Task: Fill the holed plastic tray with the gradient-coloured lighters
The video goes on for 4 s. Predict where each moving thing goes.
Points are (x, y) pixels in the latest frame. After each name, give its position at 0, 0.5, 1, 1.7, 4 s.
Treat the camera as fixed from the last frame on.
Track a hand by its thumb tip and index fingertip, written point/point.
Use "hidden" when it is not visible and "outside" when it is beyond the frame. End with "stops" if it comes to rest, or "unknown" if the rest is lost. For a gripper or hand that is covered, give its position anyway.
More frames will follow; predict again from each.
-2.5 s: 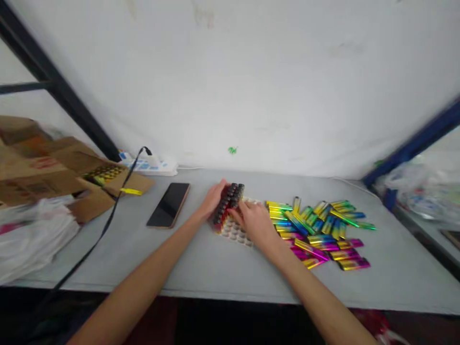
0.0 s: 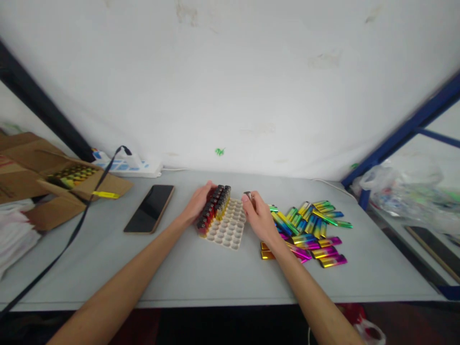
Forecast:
gold gradient lighter: (248, 196) (221, 217) (219, 216) (217, 215) hidden
right hand: (243, 198)/(244, 207) (221, 214)/(226, 221) (218, 217)/(222, 221) (214, 220)/(220, 216) (265, 182)/(264, 197)

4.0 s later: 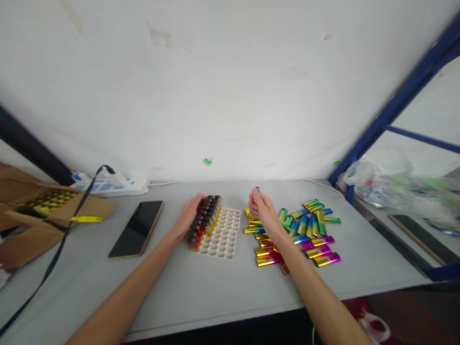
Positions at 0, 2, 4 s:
gold gradient lighter: (257, 194) (208, 238) hidden
right hand: (253, 188)/(254, 203) (222, 230)/(230, 230) (233, 203)/(242, 219)

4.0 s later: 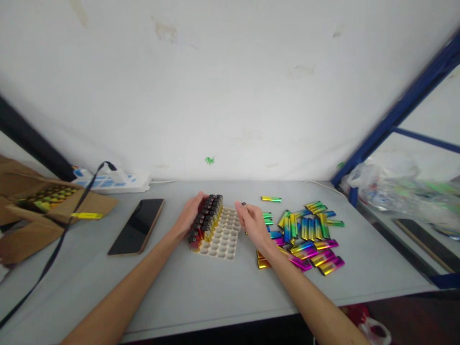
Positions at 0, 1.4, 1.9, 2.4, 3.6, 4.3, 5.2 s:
gold gradient lighter: (244, 208) (211, 238) (209, 237) (208, 237) hidden hidden hidden
pile of gradient-coloured lighters: (303, 237) (303, 237) (303, 237) (303, 237) (294, 238) stops
right hand: (235, 204)/(243, 220) (203, 241)/(213, 244) (200, 245)/(213, 240) (197, 251)/(215, 243) (295, 216)/(290, 206) (304, 235)/(296, 220) (299, 221)/(296, 216)

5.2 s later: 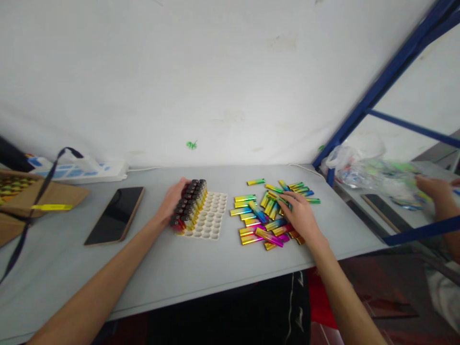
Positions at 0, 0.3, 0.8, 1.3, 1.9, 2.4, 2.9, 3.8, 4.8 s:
magenta-gold gradient lighter: (269, 237) (269, 237) (269, 237) (269, 237) (255, 232) (248, 244) (245, 236) stops
left hand: (188, 177)/(196, 185) (189, 177)/(196, 186) (189, 178)/(195, 188) (188, 178)/(195, 186) (189, 177)/(195, 185) (189, 177)/(195, 187) (189, 177)/(195, 186) (185, 176)/(194, 185) (174, 179)/(184, 181)
right hand: (280, 201)/(277, 196) (272, 195)/(269, 187) (261, 197)/(259, 191) (283, 242)/(282, 232) (263, 243)/(263, 235) (260, 249)/(257, 240) (254, 243)/(248, 231) (254, 243)/(254, 227) (253, 248)/(257, 231)

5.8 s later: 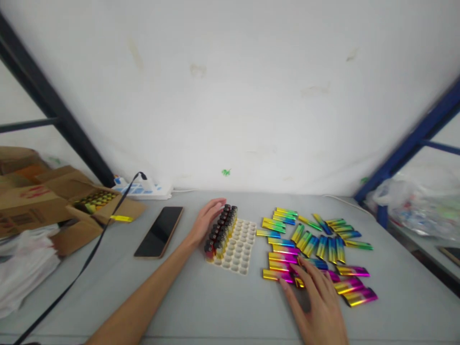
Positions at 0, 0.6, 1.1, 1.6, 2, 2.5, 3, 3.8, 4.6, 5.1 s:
left hand: (221, 204)/(226, 202) (230, 210)/(234, 206) (230, 208)/(234, 207) unknown
right hand: (283, 289)/(293, 268) (289, 285)/(296, 267) (288, 284)/(296, 268) (319, 276)/(314, 265) (357, 231)/(353, 226) (371, 220)/(371, 223) (360, 218)/(355, 225) (358, 220)/(359, 227) (355, 220)/(353, 225) (360, 223)/(354, 220)

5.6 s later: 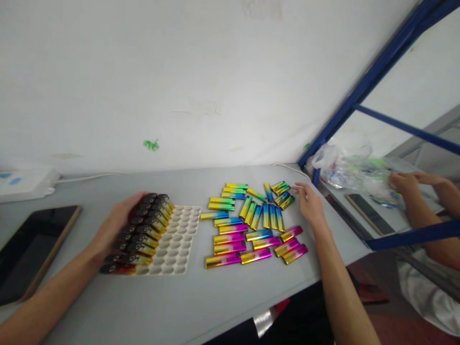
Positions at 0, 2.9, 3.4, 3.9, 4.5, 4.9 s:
right hand: (300, 189)/(295, 185) (283, 194)/(282, 182) (279, 197)/(277, 186) (280, 196)/(279, 183) (282, 192)/(281, 182) (155, 293)/(157, 252)

